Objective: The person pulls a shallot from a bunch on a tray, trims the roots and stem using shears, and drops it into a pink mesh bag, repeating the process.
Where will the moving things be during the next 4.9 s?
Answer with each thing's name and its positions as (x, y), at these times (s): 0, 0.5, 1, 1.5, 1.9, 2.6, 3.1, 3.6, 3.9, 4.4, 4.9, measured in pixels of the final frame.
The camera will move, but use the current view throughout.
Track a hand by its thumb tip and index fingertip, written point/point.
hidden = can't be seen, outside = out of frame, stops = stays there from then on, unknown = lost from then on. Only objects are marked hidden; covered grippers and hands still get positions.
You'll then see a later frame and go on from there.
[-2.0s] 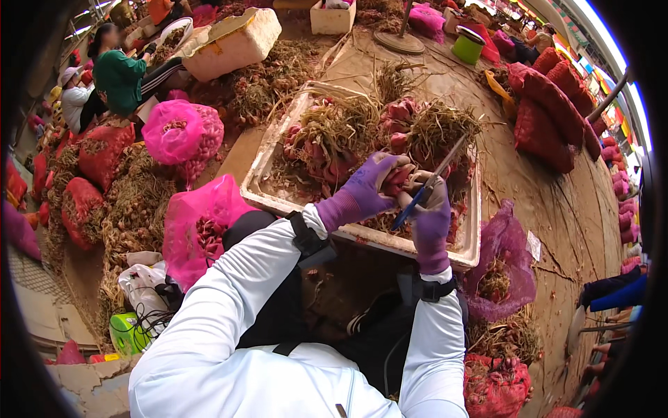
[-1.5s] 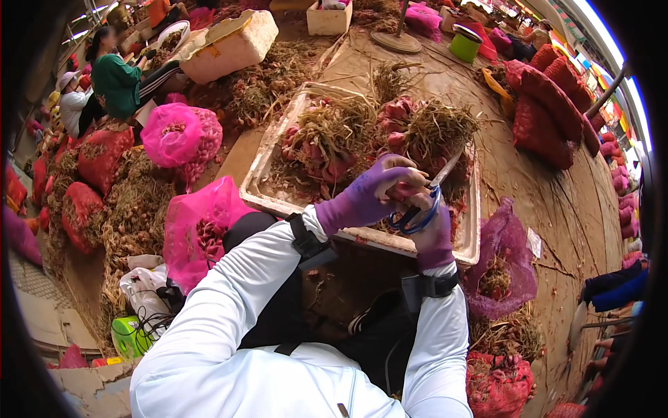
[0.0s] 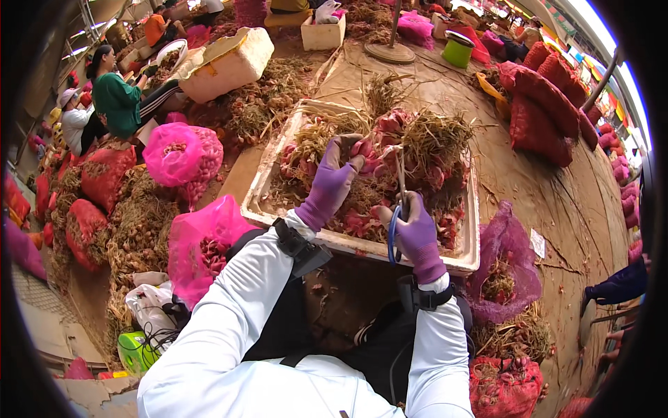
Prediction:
blue-handled shears: (402, 199) (402, 198) (428, 194) (424, 192) (413, 198) (432, 205) (431, 207) (440, 207) (427, 206) (438, 199) (432, 201)
small red shallot cluster: (366, 157) (370, 159) (373, 163) (398, 186) (393, 191) (409, 191) (405, 195) (414, 191) (397, 194) (406, 197) (403, 194)
left hand: (362, 157)/(364, 140) (365, 162)/(369, 142) (359, 154)/(370, 142) (378, 186)/(393, 165) (385, 200)/(394, 166) (393, 202)/(394, 191) (394, 206)/(392, 194) (399, 200)/(403, 183) (397, 206)/(405, 187) (388, 206)/(403, 191) (387, 194)/(395, 190)
right hand: (382, 209)/(403, 198) (378, 209)/(406, 191) (400, 195)/(415, 187) (398, 198)/(406, 185) (390, 206)/(406, 179) (411, 196)/(423, 186) (408, 201)/(421, 191) (416, 198)/(428, 187) (398, 203)/(420, 187) (413, 196)/(424, 182) (408, 197)/(421, 181)

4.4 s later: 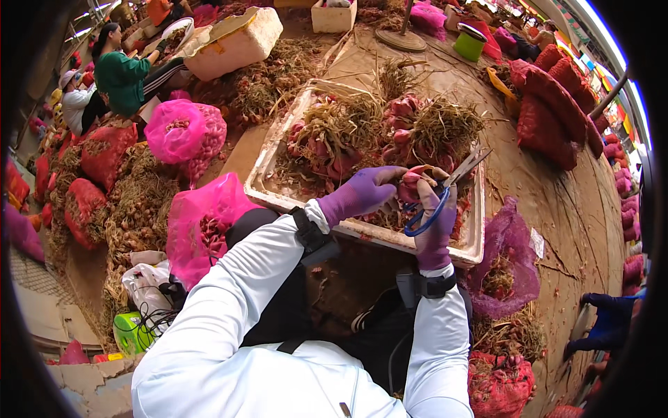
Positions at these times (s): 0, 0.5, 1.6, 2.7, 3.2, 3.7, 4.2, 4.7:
blue-handled shears: (446, 187) (440, 188) (450, 192) (442, 188) (447, 186) (435, 183) (443, 185) (404, 178)
small red shallot cluster: (413, 183) (411, 180) (417, 180) (406, 185) (401, 171) (406, 178) hidden hidden
left hand: (396, 191)/(411, 177) (394, 179)/(402, 175) (395, 174)/(395, 166) (409, 204)/(416, 162) (403, 186)/(409, 151) (401, 191)/(416, 161) (390, 184)/(390, 150) (386, 202)/(390, 183)
right hand: (422, 182)/(432, 169) (416, 183)/(430, 168) (428, 182)/(430, 169) (422, 191)/(426, 178) (421, 184)/(434, 173) (409, 185)/(430, 168) (424, 187)/(437, 171) (401, 192)/(411, 175)

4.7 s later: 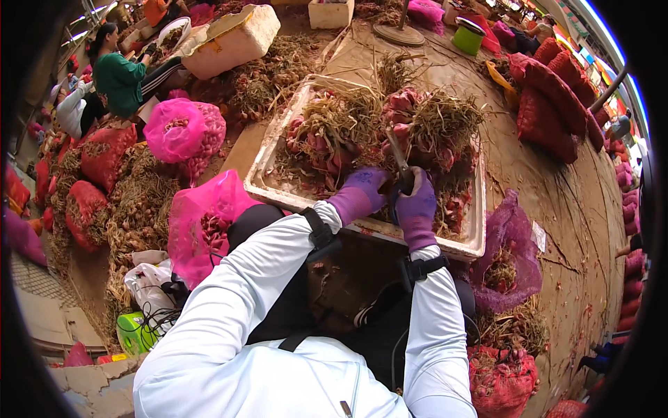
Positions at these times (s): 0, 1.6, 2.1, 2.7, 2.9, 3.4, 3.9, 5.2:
blue-handled shears: (404, 171) (426, 178) (425, 183) (436, 178) (442, 179) (432, 178) (441, 181) (426, 177)
left hand: (386, 196)/(390, 177) (400, 176)/(404, 170) (402, 180)/(404, 171) (396, 181)/(404, 176) (388, 170)/(398, 167) (414, 179)/(421, 166) (401, 165)/(416, 164) (395, 166)/(405, 171)
right hand: (401, 186)/(410, 169) (406, 176)/(421, 160) (408, 178)/(424, 160) (417, 174)/(427, 160) (420, 176)/(434, 161) (413, 178)/(430, 161) (419, 180)/(434, 162) (406, 178)/(422, 161)

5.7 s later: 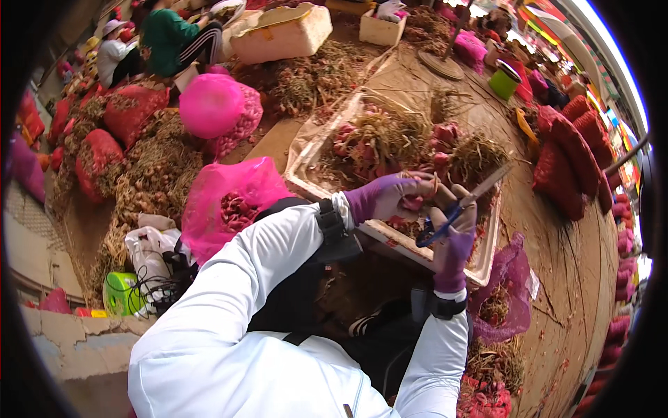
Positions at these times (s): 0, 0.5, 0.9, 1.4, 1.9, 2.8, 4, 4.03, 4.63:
blue-handled shears: (459, 206) (449, 211) (441, 194) (408, 201) (392, 194) (378, 161) (461, 210) (463, 208) (467, 212)
small red shallot cluster: (417, 194) (253, 200) hidden hidden hidden hidden hidden hidden hidden
small red shallot cluster: hidden hidden hidden (357, 131) (367, 138) (380, 105) (432, 193) (432, 195) (442, 203)
large shallot bunch with dry stems: (378, 144) (378, 144) (378, 144) (378, 144) (378, 144) (385, 146) (395, 148) stops
left hand: (431, 185)/(441, 183) (257, 193)/(257, 195) (301, 168)/(304, 156) (354, 143)/(351, 132) (375, 137)/(374, 145) (389, 88)/(388, 105) (427, 203)/(434, 184) (429, 204)/(437, 185) (439, 215)/(451, 189)
right hand: (436, 211)/(456, 186) (435, 209)/(439, 196) (427, 198)/(440, 181) (393, 204)/(398, 193) (377, 197)/(378, 192) (393, 147)/(365, 160) (440, 208)/(451, 198) (442, 206)/(452, 198) (449, 202)/(458, 197)

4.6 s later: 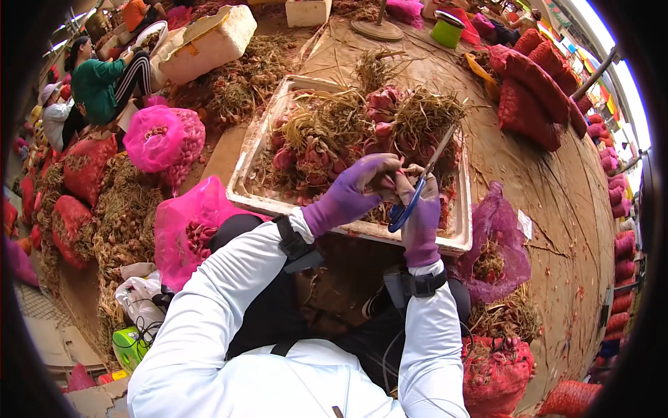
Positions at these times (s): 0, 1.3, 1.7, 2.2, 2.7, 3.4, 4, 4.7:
blue-handled shears: (422, 180) (414, 176) (425, 178) (394, 179) (425, 175) (414, 183) (405, 180) (418, 177)
small red shallot cluster: (390, 178) (391, 180) (386, 175) (373, 187) (376, 162) (390, 178) (384, 173) (389, 171)
left hand: (390, 192)/(396, 160) (380, 167)/(387, 164) (386, 171)/(392, 168) (375, 167)/(381, 169) (365, 151)/(377, 143) (382, 178)/(395, 162) (383, 186)/(391, 167) (385, 178)/(380, 157)
right hand: (398, 174)/(408, 165) (395, 184)/(405, 169) (399, 182)/(406, 164) (383, 190)/(393, 168) (409, 172)/(421, 164) (399, 182)/(409, 162) (399, 186)/(406, 168) (394, 178)/(408, 165)

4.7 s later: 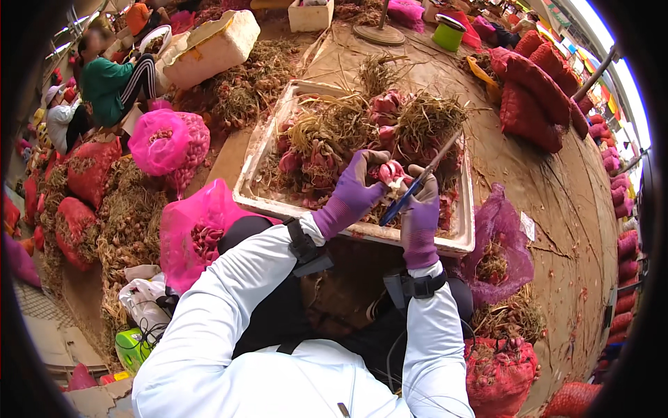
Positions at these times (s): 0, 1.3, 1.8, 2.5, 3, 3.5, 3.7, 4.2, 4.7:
blue-handled shears: (421, 180) (427, 183) (427, 183) (404, 183) (396, 183) (406, 185) (418, 184) (397, 187) (405, 185)
small red shallot cluster: (392, 175) (399, 180) (393, 194) (385, 183) (376, 188) (378, 189) (386, 195) (377, 193) (389, 180)
left hand: (389, 181)/(384, 161) (389, 193)/(403, 151) (392, 210)/(407, 175) (391, 195)/(397, 170) (380, 170)/(394, 182) (378, 167)/(387, 179) (388, 177)/(394, 188) (376, 194)/(388, 180) (391, 188)/(399, 168)
right hand: (398, 181)/(411, 168) (405, 182)/(418, 165) (407, 187)/(419, 168) (394, 190)/(403, 169) (384, 199)/(393, 176) (387, 196)/(396, 172) (395, 189)/(406, 172) (386, 193)/(393, 175) (388, 192)/(402, 170)

